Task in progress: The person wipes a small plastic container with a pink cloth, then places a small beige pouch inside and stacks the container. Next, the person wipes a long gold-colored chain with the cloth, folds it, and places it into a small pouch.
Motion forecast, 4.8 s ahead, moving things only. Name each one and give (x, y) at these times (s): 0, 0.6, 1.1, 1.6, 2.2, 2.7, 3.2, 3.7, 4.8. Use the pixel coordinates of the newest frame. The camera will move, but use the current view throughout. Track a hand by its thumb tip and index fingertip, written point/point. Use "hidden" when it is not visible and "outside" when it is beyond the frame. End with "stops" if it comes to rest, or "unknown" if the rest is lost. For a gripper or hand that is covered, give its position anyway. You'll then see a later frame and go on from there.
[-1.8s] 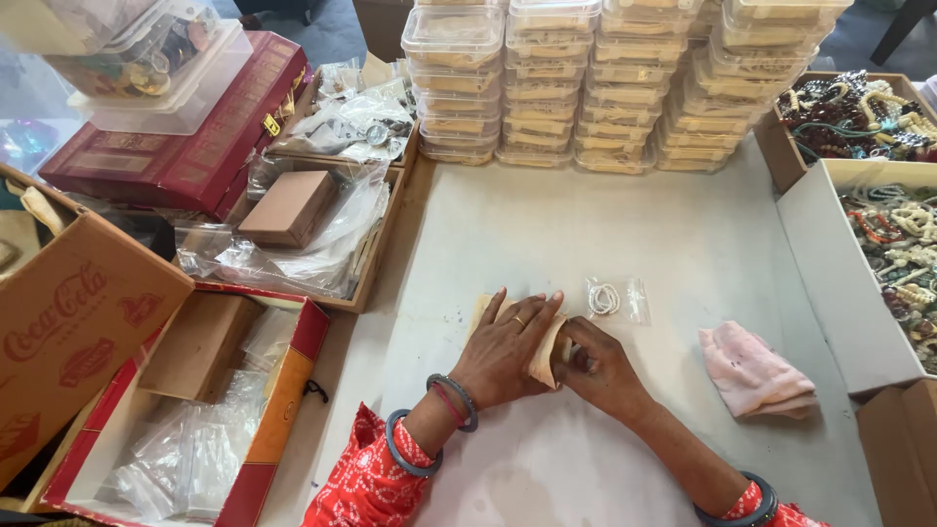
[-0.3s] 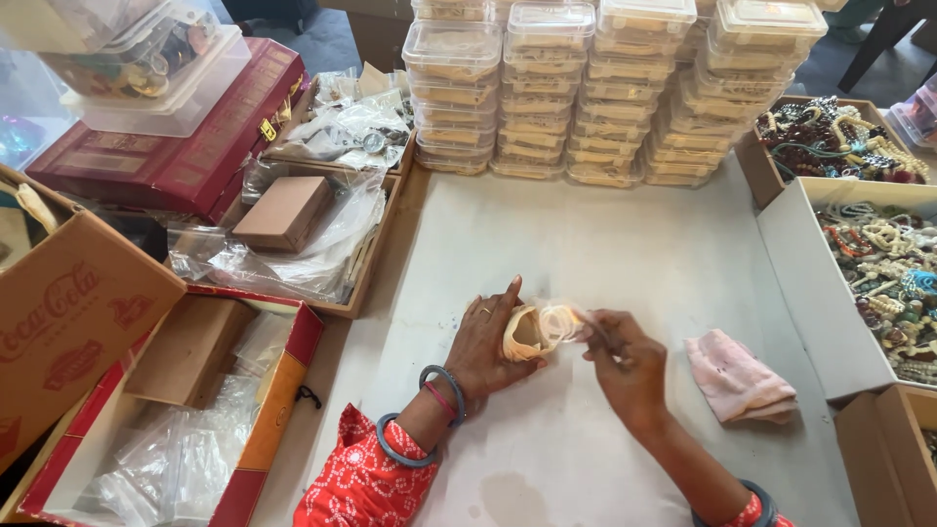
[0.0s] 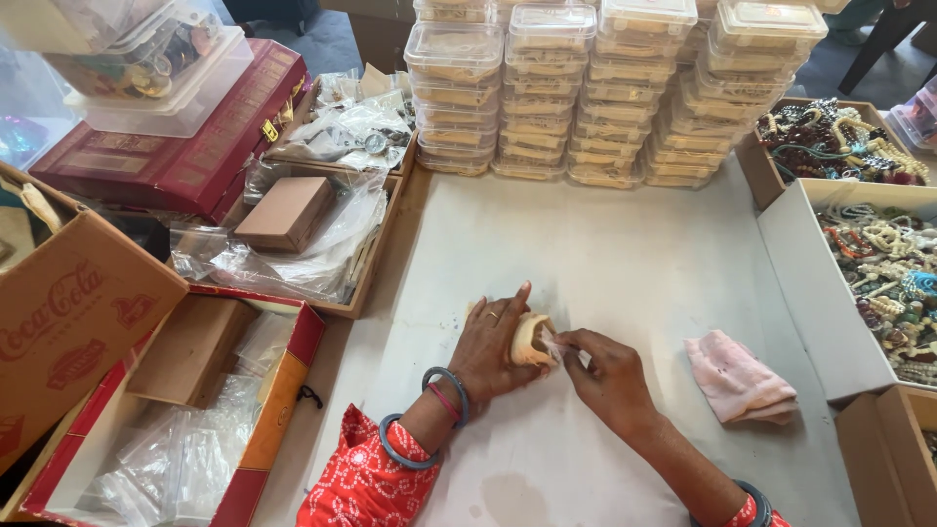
beige drawstring pouch: (521, 337) (499, 326) (502, 340) (515, 354) (564, 363) (563, 357) (558, 359) (555, 338) (569, 312)
left hand: (543, 373)/(523, 281) (541, 347)/(523, 353) (550, 356)/(540, 361) (573, 383)/(557, 389) (559, 358)/(559, 329) (550, 334)/(551, 306) (513, 304)/(530, 309) (485, 287)/(502, 296) (540, 348)/(540, 301)
right hand: (564, 351)/(560, 338) (552, 353)/(543, 344) (550, 370)/(547, 367) (558, 363)/(555, 354) (589, 347)/(575, 336) (599, 353)/(598, 345) (614, 351)/(615, 333) (651, 337)/(650, 324) (676, 327)/(683, 300)

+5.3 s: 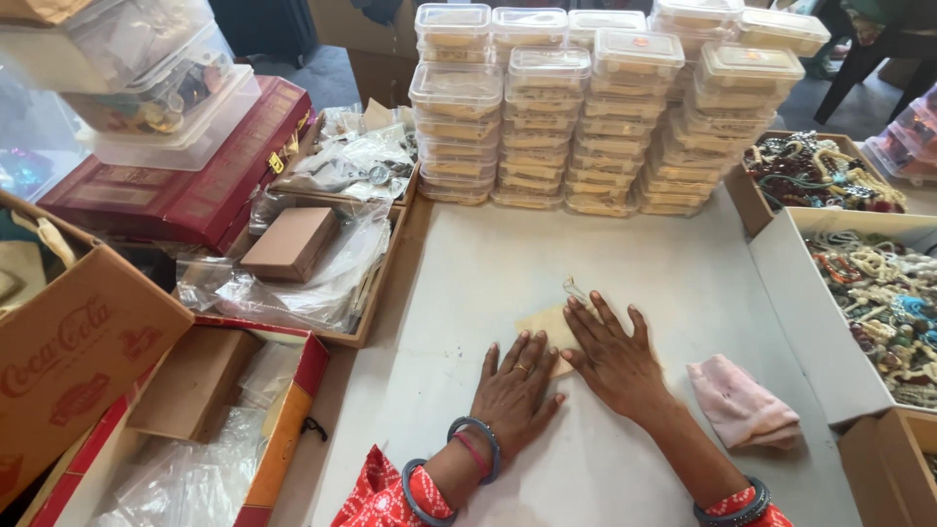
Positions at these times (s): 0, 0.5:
right hand: (567, 352)/(571, 310) (599, 333)/(623, 295)

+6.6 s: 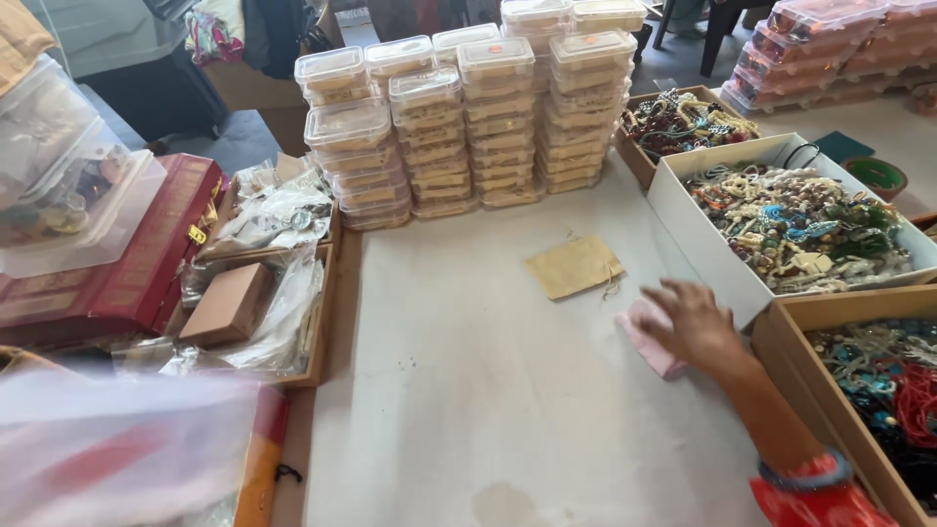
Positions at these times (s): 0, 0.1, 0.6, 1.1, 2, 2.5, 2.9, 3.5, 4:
pink cloth: (651, 337) (642, 329) (590, 299) (476, 330) (557, 335) (616, 314) stops
clear plastic container with red sticker: hidden (390, 348) (501, 344) (483, 344) (513, 349) (513, 349) (518, 350) (535, 361) (532, 368)
right hand: (637, 320)/(647, 283) (638, 347)/(644, 306) (601, 315)/(595, 275) (494, 351)/(472, 326) (567, 350)/(549, 322) (531, 391)/(526, 339) (540, 382)/(530, 338) (567, 339)/(555, 334) (559, 336)/(554, 325)

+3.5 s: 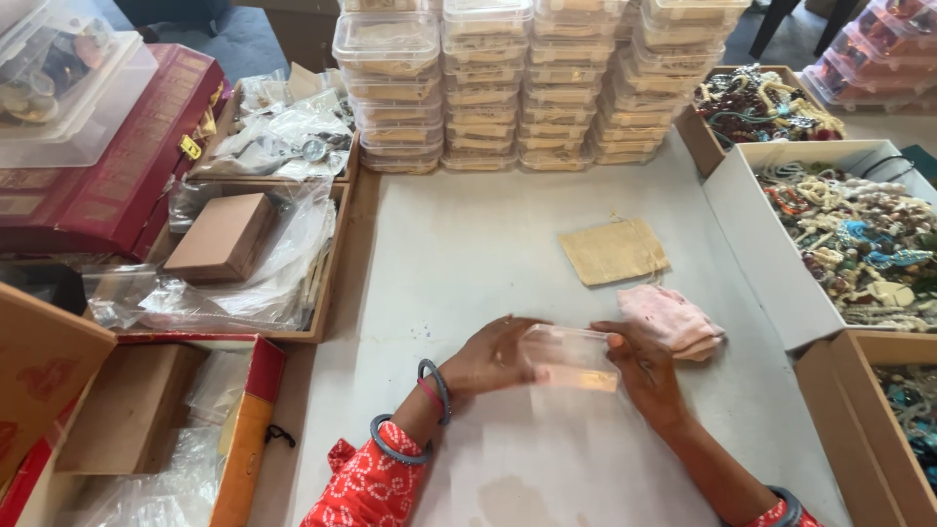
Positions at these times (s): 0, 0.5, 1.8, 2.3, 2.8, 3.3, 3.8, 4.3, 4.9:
pink cloth: (671, 321) (671, 321) (506, 323) (509, 319) (512, 315) (553, 292) (540, 293) hidden hidden
clear plastic container with red sticker: (570, 359) (564, 365) (498, 308) (507, 311) (512, 307) (516, 306) (499, 310) (504, 295) (505, 305)
left hand: (543, 381)/(544, 324) (544, 353)/(555, 334) (493, 294)/(506, 261) (503, 307)/(509, 265) (483, 301)/(527, 280) (502, 306)/(513, 264) (464, 284)/(472, 249) (489, 298)/(506, 280) (495, 307)/(515, 287)
right hand: (609, 341)/(592, 332) (608, 339)/(602, 326) (513, 333)/(500, 309) (524, 332)/(512, 308) (517, 332)/(507, 305) (555, 305)/(540, 280) (551, 315)/(536, 295) (511, 352)/(499, 326) (522, 341)/(519, 320)

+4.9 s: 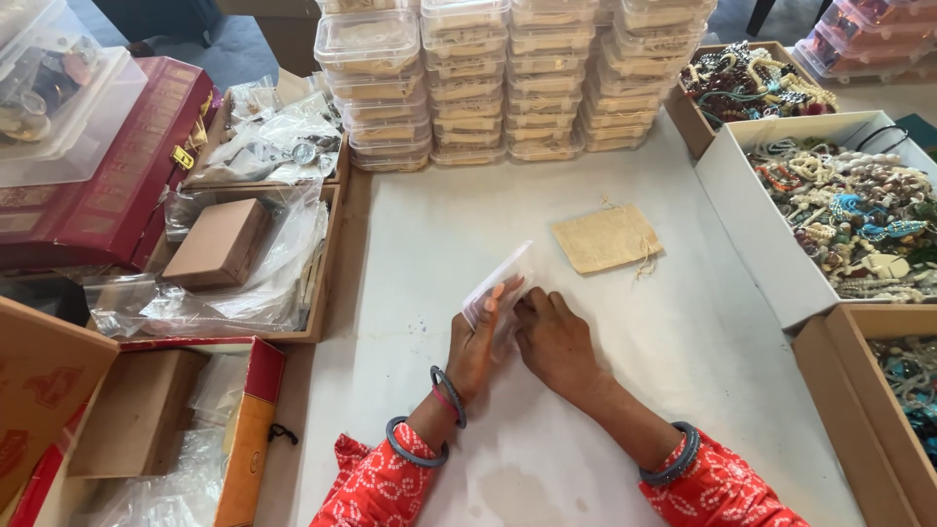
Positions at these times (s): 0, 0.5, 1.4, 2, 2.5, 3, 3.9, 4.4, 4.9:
pink cloth: hidden (512, 305) (527, 290) (537, 279) (521, 318) (526, 322) (530, 329) (544, 307) (574, 277)
clear plastic container with red sticker: (501, 297) (493, 293) (514, 298) (493, 294) (491, 297) (509, 301) (480, 298) (505, 298) (524, 294)
left hand: (490, 299)/(511, 279) (471, 291)/(501, 275) (505, 306)/(518, 282) (478, 293)/(498, 274) (477, 296)/(499, 273) (499, 304)/(521, 283) (436, 289)/(473, 270) (469, 287)/(490, 270) (515, 301)/(526, 278)
right hand: (521, 333)/(517, 312) (522, 317)/(516, 296) (522, 327)/(518, 319) (518, 322)/(510, 296) (531, 325)/(514, 295) (531, 332)/(521, 319) (542, 346)/(533, 308) (553, 324)/(543, 303) (571, 300)/(564, 276)

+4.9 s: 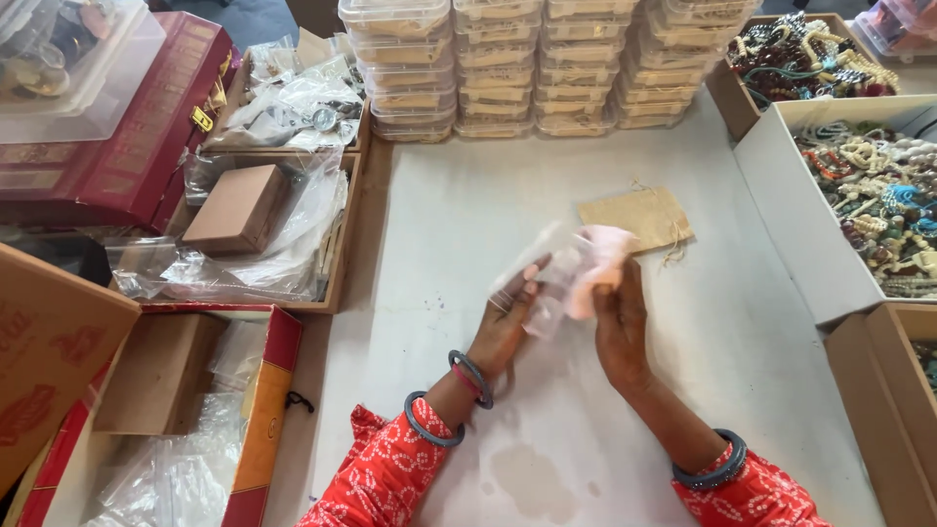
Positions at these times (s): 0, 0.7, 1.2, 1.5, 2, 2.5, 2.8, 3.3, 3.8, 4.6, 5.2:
pink cloth: (599, 263) (586, 303) (588, 310) (595, 318) (546, 372) (541, 314) (528, 330) (690, 293) (693, 316) (629, 279) (546, 267)
clear plastic container with red sticker: (545, 278) (516, 268) (540, 317) (538, 317) (531, 298) (532, 281) (518, 292) (550, 300) (553, 288) (568, 286) (531, 284)
left hand: (535, 285)/(547, 262) (491, 266)/(495, 240) (529, 294)/(538, 282) (532, 293)/(531, 279) (509, 277)/(516, 255) (517, 290)/(513, 267) (503, 275)/(508, 255) (520, 283)/(489, 241) (539, 314)/(503, 251) (521, 249)/(547, 257) (497, 256)/(539, 248)
right hand: (594, 288)/(589, 262) (604, 295)/(588, 282) (594, 282)/(576, 268) (587, 282)/(567, 271) (522, 344)/(511, 357) (547, 326)/(553, 294) (538, 343)/(528, 317) (687, 277)/(705, 263) (697, 311)/(687, 289) (635, 279)/(632, 252) (548, 270)/(545, 246)

